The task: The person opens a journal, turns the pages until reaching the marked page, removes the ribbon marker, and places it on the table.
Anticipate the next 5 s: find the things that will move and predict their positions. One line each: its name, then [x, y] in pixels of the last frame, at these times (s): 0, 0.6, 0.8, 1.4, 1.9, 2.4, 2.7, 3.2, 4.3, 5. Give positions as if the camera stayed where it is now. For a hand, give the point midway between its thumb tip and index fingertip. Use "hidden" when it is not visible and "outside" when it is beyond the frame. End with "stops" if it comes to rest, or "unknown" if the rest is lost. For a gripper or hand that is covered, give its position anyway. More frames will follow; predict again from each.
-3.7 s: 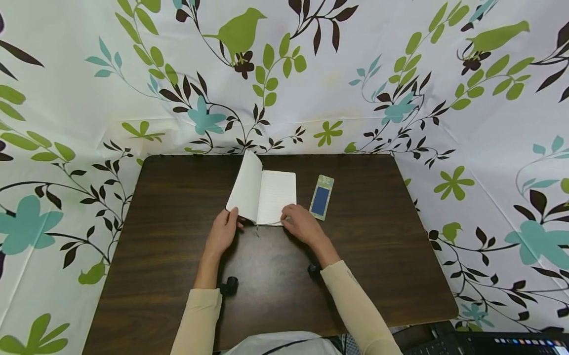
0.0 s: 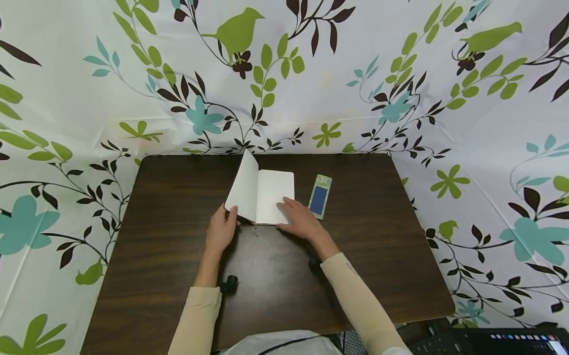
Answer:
right hand: [274, 216] [275, 220] [277, 221] [283, 201] [275, 194] [254, 201] [243, 207] [238, 212] [272, 218] [273, 221]

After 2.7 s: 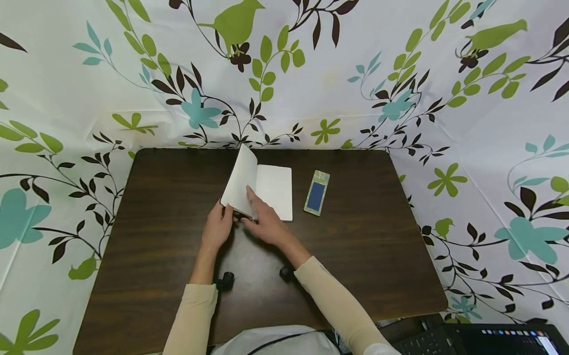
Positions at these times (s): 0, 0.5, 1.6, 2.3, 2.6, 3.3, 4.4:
right hand: [240, 203] [235, 209] [269, 214] [270, 217] [275, 215] [277, 196] [230, 206]

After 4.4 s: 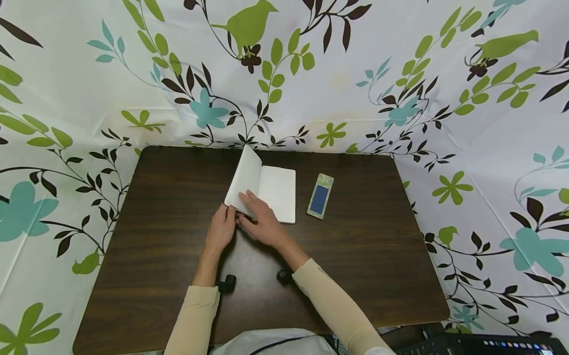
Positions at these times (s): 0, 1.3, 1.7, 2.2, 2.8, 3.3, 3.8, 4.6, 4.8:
right hand: [235, 206] [273, 205] [274, 215] [274, 216] [275, 217] [277, 215] [282, 192] [244, 199] [241, 202]

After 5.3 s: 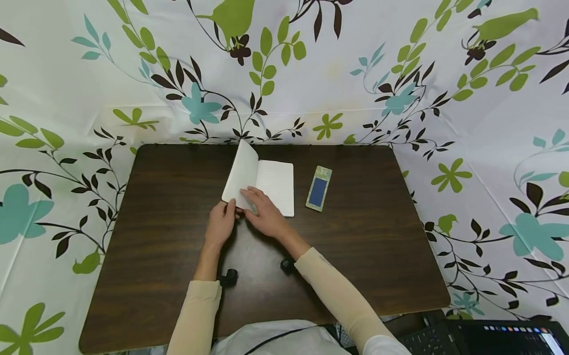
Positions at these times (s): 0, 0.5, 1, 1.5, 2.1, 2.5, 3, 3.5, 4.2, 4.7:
right hand: [239, 200] [273, 200] [271, 209] [276, 209] [281, 193] [275, 184] [246, 195] [233, 209] [229, 216] [261, 206]

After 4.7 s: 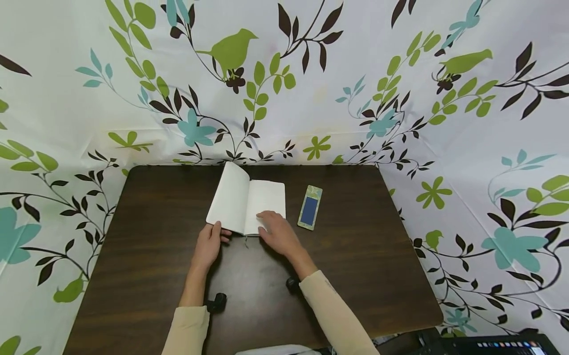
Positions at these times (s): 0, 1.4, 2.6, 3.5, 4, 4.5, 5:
right hand: [254, 223] [266, 231] [277, 210] [242, 214] [226, 225] [222, 230] [232, 228]

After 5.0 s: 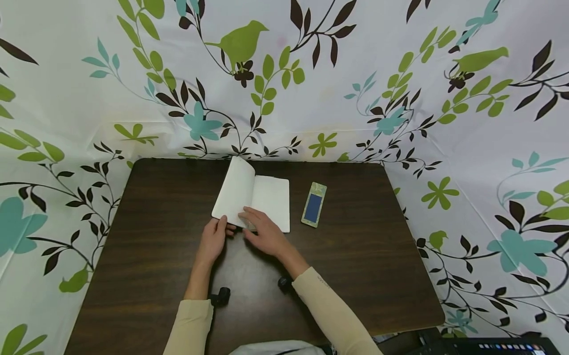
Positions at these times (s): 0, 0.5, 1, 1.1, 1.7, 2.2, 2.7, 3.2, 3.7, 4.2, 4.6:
right hand: [237, 224] [264, 223] [265, 225] [267, 223] [276, 198] [241, 209] [232, 220] [239, 219] [271, 199] [269, 199] [261, 205]

